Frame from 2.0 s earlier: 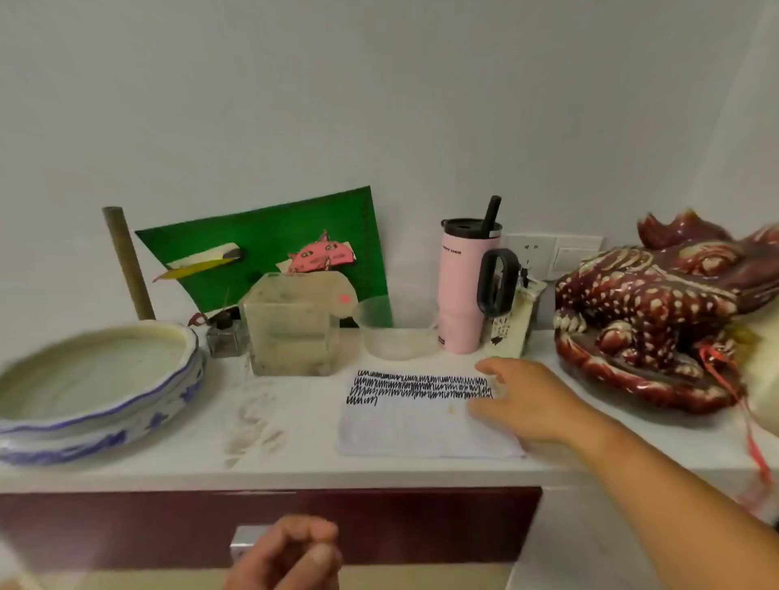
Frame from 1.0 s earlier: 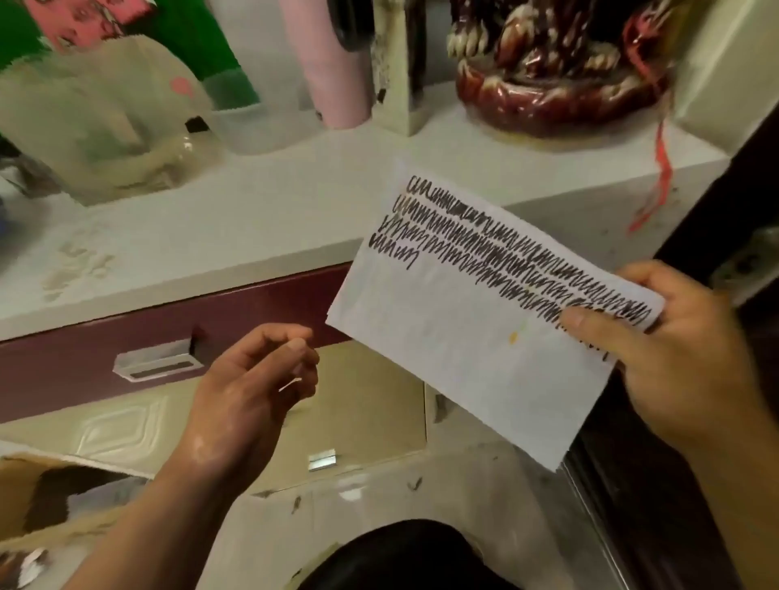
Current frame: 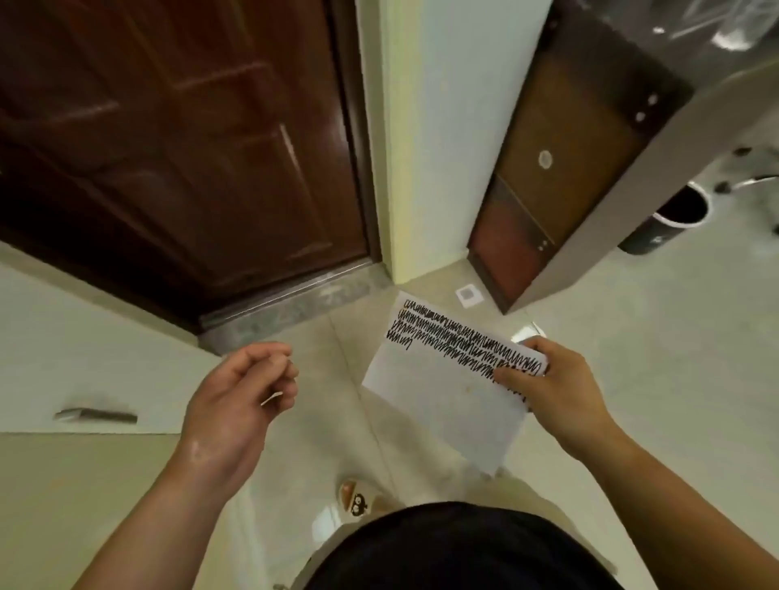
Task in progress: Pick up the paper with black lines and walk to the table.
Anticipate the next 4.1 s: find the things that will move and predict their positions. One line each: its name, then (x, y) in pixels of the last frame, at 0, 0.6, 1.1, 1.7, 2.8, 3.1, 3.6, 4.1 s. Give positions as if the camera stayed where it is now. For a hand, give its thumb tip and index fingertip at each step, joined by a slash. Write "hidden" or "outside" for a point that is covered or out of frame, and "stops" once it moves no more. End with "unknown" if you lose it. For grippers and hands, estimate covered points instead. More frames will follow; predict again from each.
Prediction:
white paper with black scribbled lines: (453, 380) outside outside outside outside outside outside outside
left hand: (279, 360)/(292, 353) (732, 326)/(755, 326) outside outside outside outside outside outside
right hand: (495, 373)/(503, 364) outside outside outside outside outside outside outside

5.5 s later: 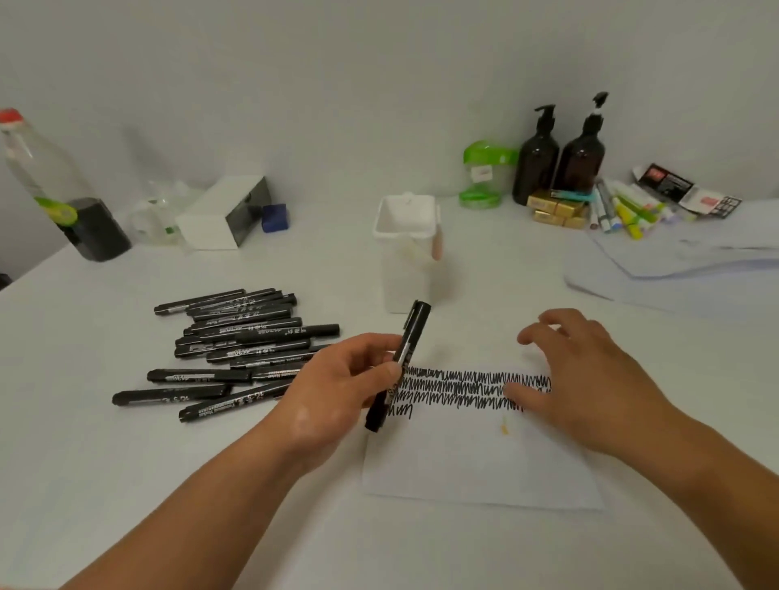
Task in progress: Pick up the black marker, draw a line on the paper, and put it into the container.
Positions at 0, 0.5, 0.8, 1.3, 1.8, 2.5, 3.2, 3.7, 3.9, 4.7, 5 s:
white paper with black scribbled lines: (481, 435) (474, 436) (474, 436) (474, 436) (474, 436) (458, 383) (454, 378) stops
black marker: (398, 366) (422, 331) (441, 336) (464, 348) (515, 330) (484, 334) (476, 351) (478, 347) (480, 345) (494, 328) (485, 326)
left hand: (396, 367)/(409, 343) (410, 330)/(405, 306) (426, 349)/(438, 336) (443, 347)/(428, 364) (429, 428)/(424, 361) (432, 403)/(421, 335) (430, 406)/(423, 346) (431, 405)/(422, 345) (431, 405)/(422, 346) (390, 348)/(380, 315) (397, 340)/(401, 317)
right hand: (503, 387)/(516, 344) (435, 351)/(445, 339) (440, 330)/(448, 324) (434, 338)/(439, 347) (497, 321)/(493, 320) (440, 342)/(446, 342) (432, 361)/(438, 357) (436, 357)/(443, 356) (436, 357)/(444, 356) (484, 320)/(472, 326) (481, 320)/(482, 326)

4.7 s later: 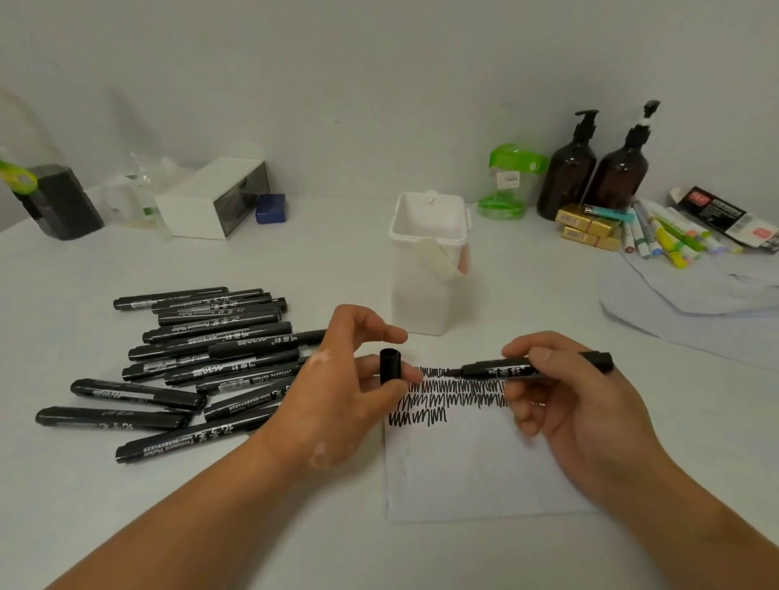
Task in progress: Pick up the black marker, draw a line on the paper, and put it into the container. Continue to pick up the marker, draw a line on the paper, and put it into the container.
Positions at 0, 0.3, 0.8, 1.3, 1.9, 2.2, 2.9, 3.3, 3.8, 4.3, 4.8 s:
black marker: (529, 366) (520, 363) (474, 377) (465, 384) (463, 374) (426, 349) (445, 200) (422, 189) (410, 213) (399, 233) (399, 233)
left hand: (398, 381)/(391, 340) (410, 374)/(417, 345) (426, 377)/(423, 366) (419, 351)/(410, 376) (439, 375)/(417, 363) (423, 357)/(428, 332) (393, 348)/(418, 339) (413, 370)/(411, 361) (413, 380)/(414, 368) (409, 378)/(408, 374) (279, 396)/(290, 381)
right hand: (526, 359)/(510, 366) (528, 362)/(525, 368) (496, 386)/(484, 368) (457, 399)/(479, 391) (472, 386)/(482, 374) (460, 392)/(460, 380) (462, 152)/(469, 148) (414, 150)/(423, 152) (399, 212)/(412, 236) (419, 167)/(421, 196) (465, 407)/(473, 416)

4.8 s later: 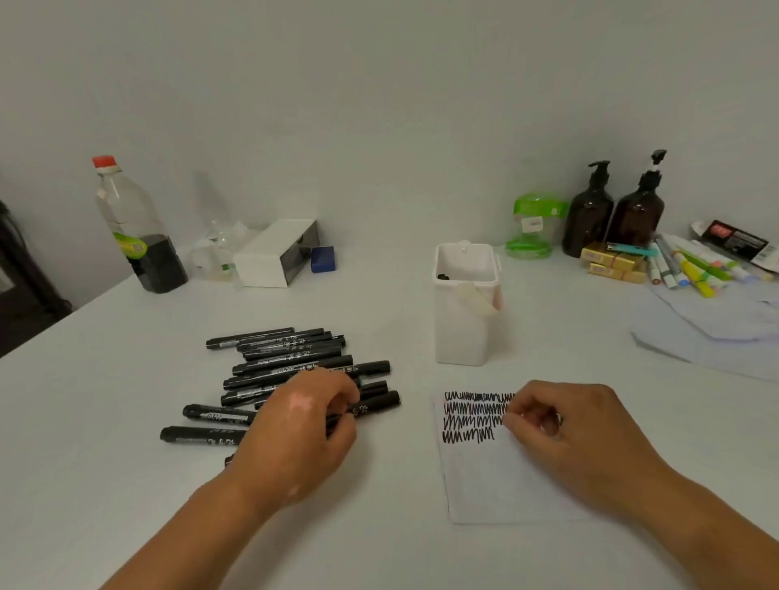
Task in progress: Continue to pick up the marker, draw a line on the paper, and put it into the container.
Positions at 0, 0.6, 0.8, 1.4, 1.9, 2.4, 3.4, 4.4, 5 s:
black marker: (292, 445) (314, 468) (363, 464) (501, 383) (523, 401) (530, 403) (550, 408) (550, 408) (589, 378)
left hand: (351, 415)/(360, 402) (367, 451)/(376, 424) (402, 439)/(413, 408) (462, 376)/(470, 362) (518, 413)/(505, 422) (528, 414)/(519, 428) (516, 473)/(491, 397) (514, 473)/(489, 398) (446, 413)/(474, 367)
right hand: (508, 424)/(516, 431) (509, 428)/(519, 438) (507, 429)/(516, 439) (520, 407)/(527, 384) (505, 408)/(502, 402) (510, 408)/(509, 407) (510, 418)/(508, 413) (512, 420)/(517, 418) (547, 389)/(561, 393)

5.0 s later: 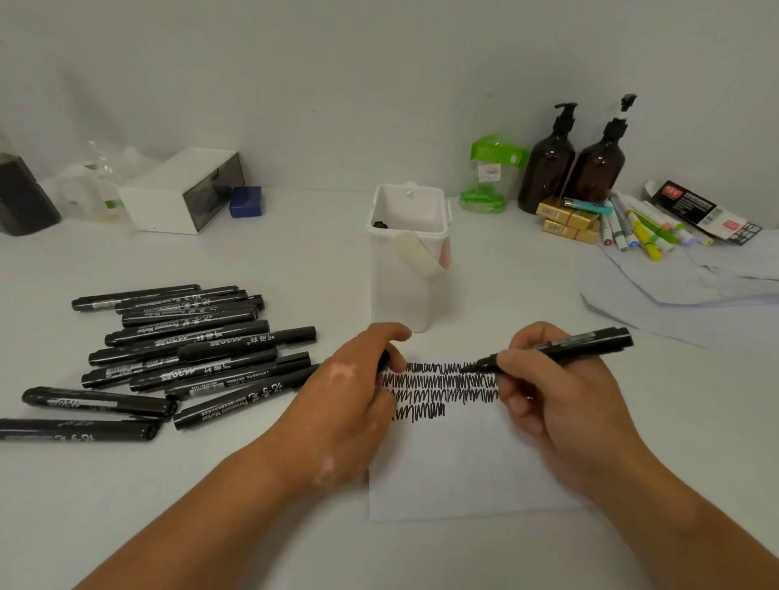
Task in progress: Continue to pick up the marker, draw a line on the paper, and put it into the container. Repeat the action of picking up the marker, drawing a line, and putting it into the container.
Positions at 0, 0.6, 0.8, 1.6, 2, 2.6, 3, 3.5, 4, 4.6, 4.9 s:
black marker: (548, 353) (522, 350) (483, 365) (456, 379) (454, 375) (405, 360) (421, 404) (518, 123) (407, 207) (401, 227) (401, 227)
left hand: (379, 390)/(415, 336) (417, 381)/(421, 354) (428, 390)/(429, 362) (400, 327)/(388, 376) (419, 347)/(398, 369) (415, 336)/(438, 333) (430, 386)/(442, 432) (389, 339)/(389, 354) (393, 355)/(392, 369) (396, 360)/(393, 373) (398, 362)/(394, 376)
right hand: (497, 363)/(513, 369) (519, 343)/(516, 351) (501, 366)/(480, 356) (448, 390)/(454, 379) (451, 388)/(456, 373) (443, 389)/(432, 374) (459, 406)/(435, 363) (561, 82)/(545, 66) (401, 200)/(395, 197) (378, 178)/(410, 220) (466, 229)/(474, 264)

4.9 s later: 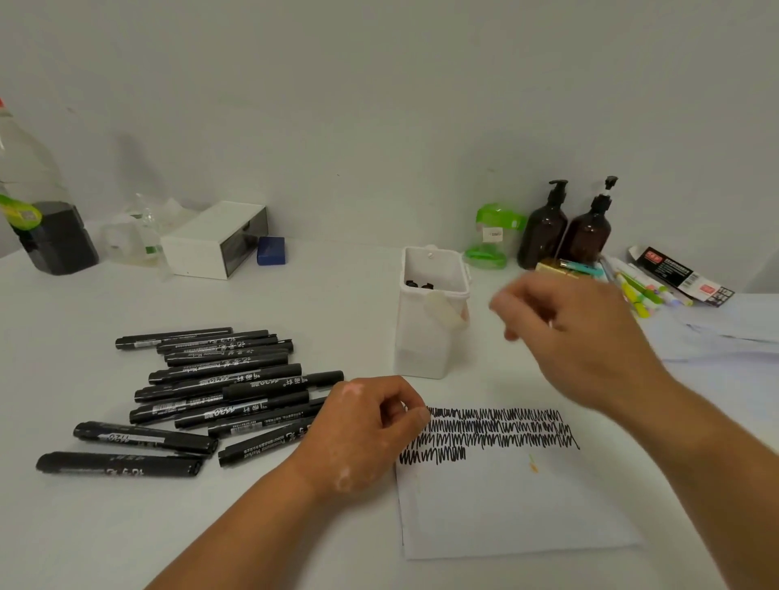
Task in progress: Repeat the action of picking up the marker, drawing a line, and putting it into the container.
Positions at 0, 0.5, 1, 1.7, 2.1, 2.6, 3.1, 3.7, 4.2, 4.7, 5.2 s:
black marker: (282, 438) (282, 438) (291, 458) (453, 421) (473, 423) (510, 437) (515, 441) (543, 429) (528, 431) stops
left hand: (426, 407)/(424, 420) (396, 407)/(403, 407) (343, 448)/(341, 421) (441, 386)/(449, 352) (430, 431)/(438, 416) (497, 448)/(492, 452) (507, 448)/(494, 463) (512, 473)/(483, 420) (483, 497)/(461, 423) stops
right hand: (493, 295)/(499, 323) (500, 431)/(501, 426) (500, 433)/(506, 436) (520, 444)/(497, 414) (495, 431)/(501, 417) (495, 447)/(490, 437) (504, 444)/(499, 450) (524, 424)/(531, 430) (489, 438)/(491, 433) (488, 438)/(490, 434) (491, 433)/(498, 438)

